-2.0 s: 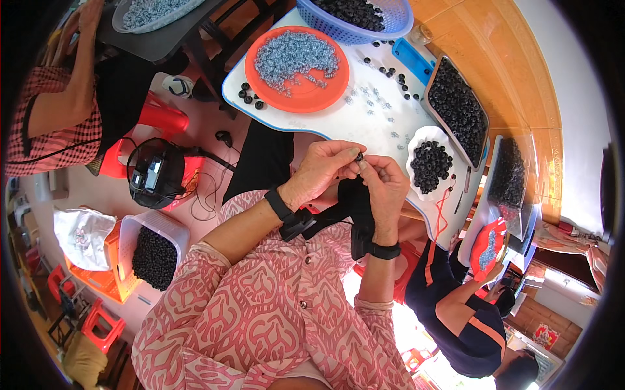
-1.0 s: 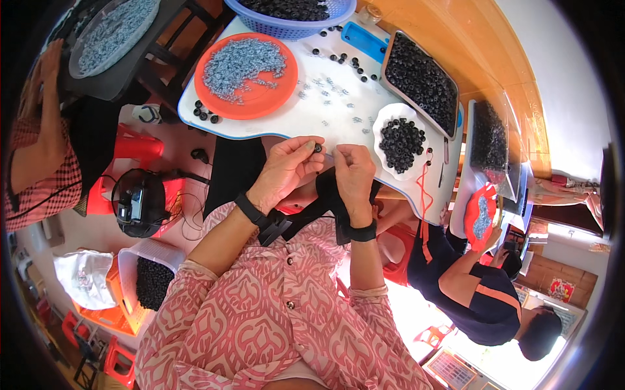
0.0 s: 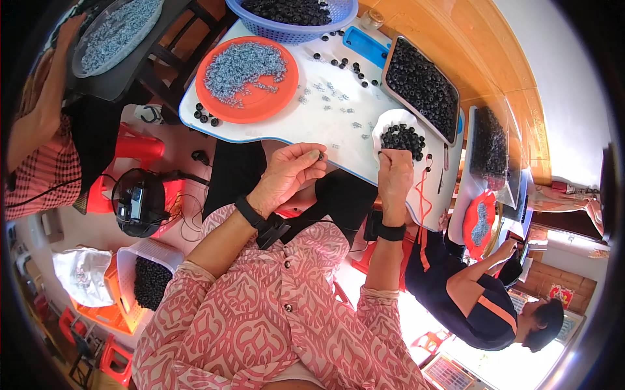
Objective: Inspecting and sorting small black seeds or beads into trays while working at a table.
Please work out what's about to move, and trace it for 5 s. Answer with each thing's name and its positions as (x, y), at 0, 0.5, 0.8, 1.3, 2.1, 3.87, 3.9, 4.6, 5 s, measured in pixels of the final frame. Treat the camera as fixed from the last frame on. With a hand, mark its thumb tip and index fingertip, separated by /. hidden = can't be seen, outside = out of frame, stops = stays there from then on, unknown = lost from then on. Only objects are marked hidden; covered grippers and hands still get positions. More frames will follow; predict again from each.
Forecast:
small black bead: hidden (372, 155) (353, 153) (353, 151) (333, 157) hidden hidden hidden hidden
right hand: (385, 155)/(385, 152) (379, 159)/(380, 153) (380, 159)/(383, 153) (356, 155)/(357, 149) (335, 163)/(337, 155) (332, 169)/(339, 163) (332, 169)/(339, 163) (329, 169)/(336, 161) (329, 168)/(335, 160)

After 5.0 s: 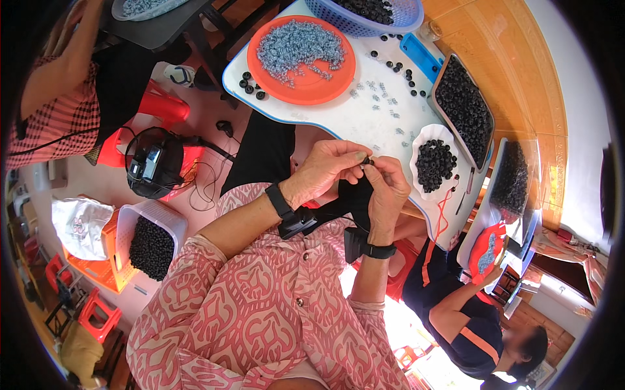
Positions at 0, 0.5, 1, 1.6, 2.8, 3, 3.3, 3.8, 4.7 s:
round black plastic cap: (366, 160) (365, 161) (364, 159) hidden (355, 148) (363, 113) hidden hidden hidden
left hand: (359, 154)/(369, 151) (360, 155)/(370, 153) (359, 154)/(367, 152) (361, 159)/(361, 156) (352, 138)/(363, 144) (362, 102)/(369, 115) outside/(373, 6) (374, 123)/(373, 121) (388, 172)/(385, 179)
right hand: (366, 167)/(374, 161) (365, 168)/(373, 161) (364, 165)/(372, 161) (358, 167)/(364, 164) (359, 173)/(362, 168) (360, 176)/(362, 171) (356, 178)/(358, 174) (360, 181)/(362, 177) (389, 182)/(392, 171)

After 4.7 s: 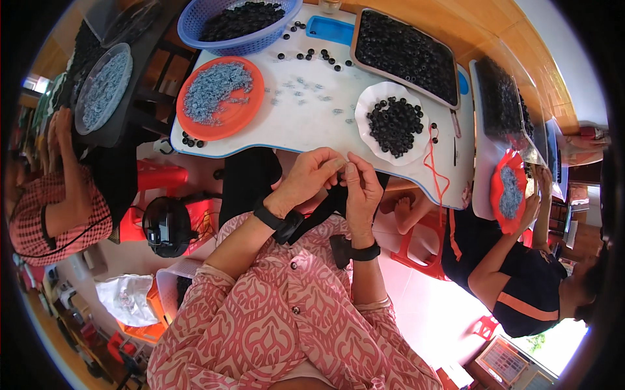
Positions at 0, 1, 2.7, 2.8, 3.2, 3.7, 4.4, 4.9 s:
round black plastic cap: hidden hidden hidden hidden hidden hidden (336, 177) (315, 169)
left hand: (340, 159)/(343, 166) (391, 134)/(385, 123) (345, 167)/(352, 167) (344, 166)/(351, 167) (344, 173)/(353, 169) (331, 168)/(338, 169) (326, 179)/(336, 164) (309, 173)/(318, 159)
right hand: (349, 167)/(350, 155) (355, 180)/(355, 178) (356, 185)/(358, 180) (355, 185)/(357, 180) (353, 184)/(355, 180) (341, 186)/(341, 181) (350, 189)/(353, 183) (343, 184)/(343, 177)

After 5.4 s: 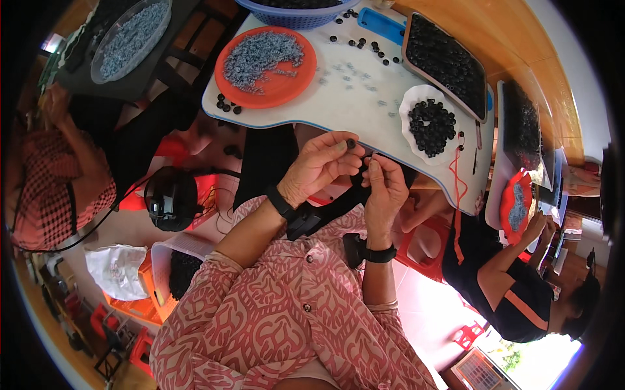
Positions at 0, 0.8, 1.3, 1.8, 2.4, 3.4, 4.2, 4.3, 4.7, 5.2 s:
left hand: (340, 143)/(354, 135) (355, 157)/(360, 142) (341, 142)/(352, 134) (340, 144)/(353, 135) (344, 146)/(356, 139) (334, 135)/(346, 130) (334, 135)/(346, 131) (334, 136)/(346, 131) (337, 135)/(347, 131) (337, 131)/(348, 129)
right hand: (374, 162)/(375, 157) (374, 154)/(373, 147) (368, 151)/(368, 147) (361, 154)/(363, 148) (357, 154)/(359, 146) (363, 106)/(361, 98) (335, 89)/(337, 82) (335, 90)/(337, 83) (347, 98)/(348, 92) (354, 118)/(356, 111)

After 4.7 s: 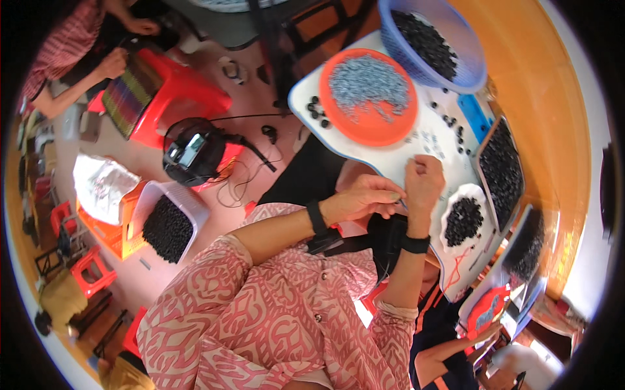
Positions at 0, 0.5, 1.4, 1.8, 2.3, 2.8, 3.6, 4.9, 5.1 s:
round black plastic cap: (399, 200) (401, 197) (394, 194) (393, 194) (393, 193) (398, 197) (392, 190) (394, 212) (389, 203)
left hand: (394, 193)/(402, 194) (396, 191)/(405, 193) (389, 187)/(401, 188) (388, 187)/(400, 189) (389, 186)/(401, 189) (391, 191)/(401, 189) (388, 180)/(399, 183) (392, 205)/(401, 205) (387, 197)/(395, 197)
right hand: (415, 162)/(418, 158) (413, 185)/(417, 179) (408, 203)/(410, 195) (408, 203)/(408, 197) (407, 205)/(406, 199) (404, 202)/(404, 198) (399, 197)/(400, 195) (400, 214)/(399, 212) (406, 205)/(405, 204)

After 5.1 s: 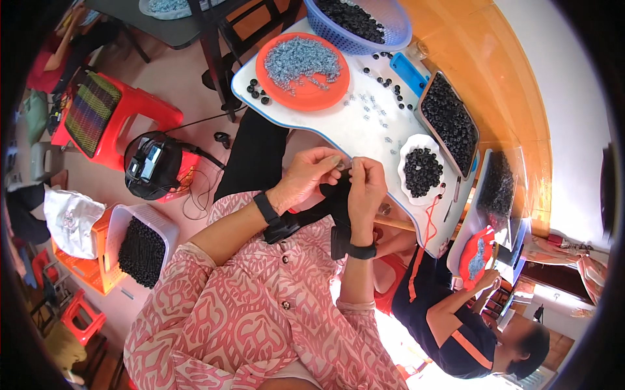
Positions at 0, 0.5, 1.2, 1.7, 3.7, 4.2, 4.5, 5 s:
left hand: (337, 159)/(345, 158) (325, 153)/(335, 153) (328, 154)/(335, 153) (283, 125)/(289, 123) (167, 159)/(158, 153) stops
right hand: (358, 163)/(357, 163) (371, 141)/(372, 139) (332, 167)/(334, 155) (362, 138)/(366, 130) (179, 146)/(176, 143) stops

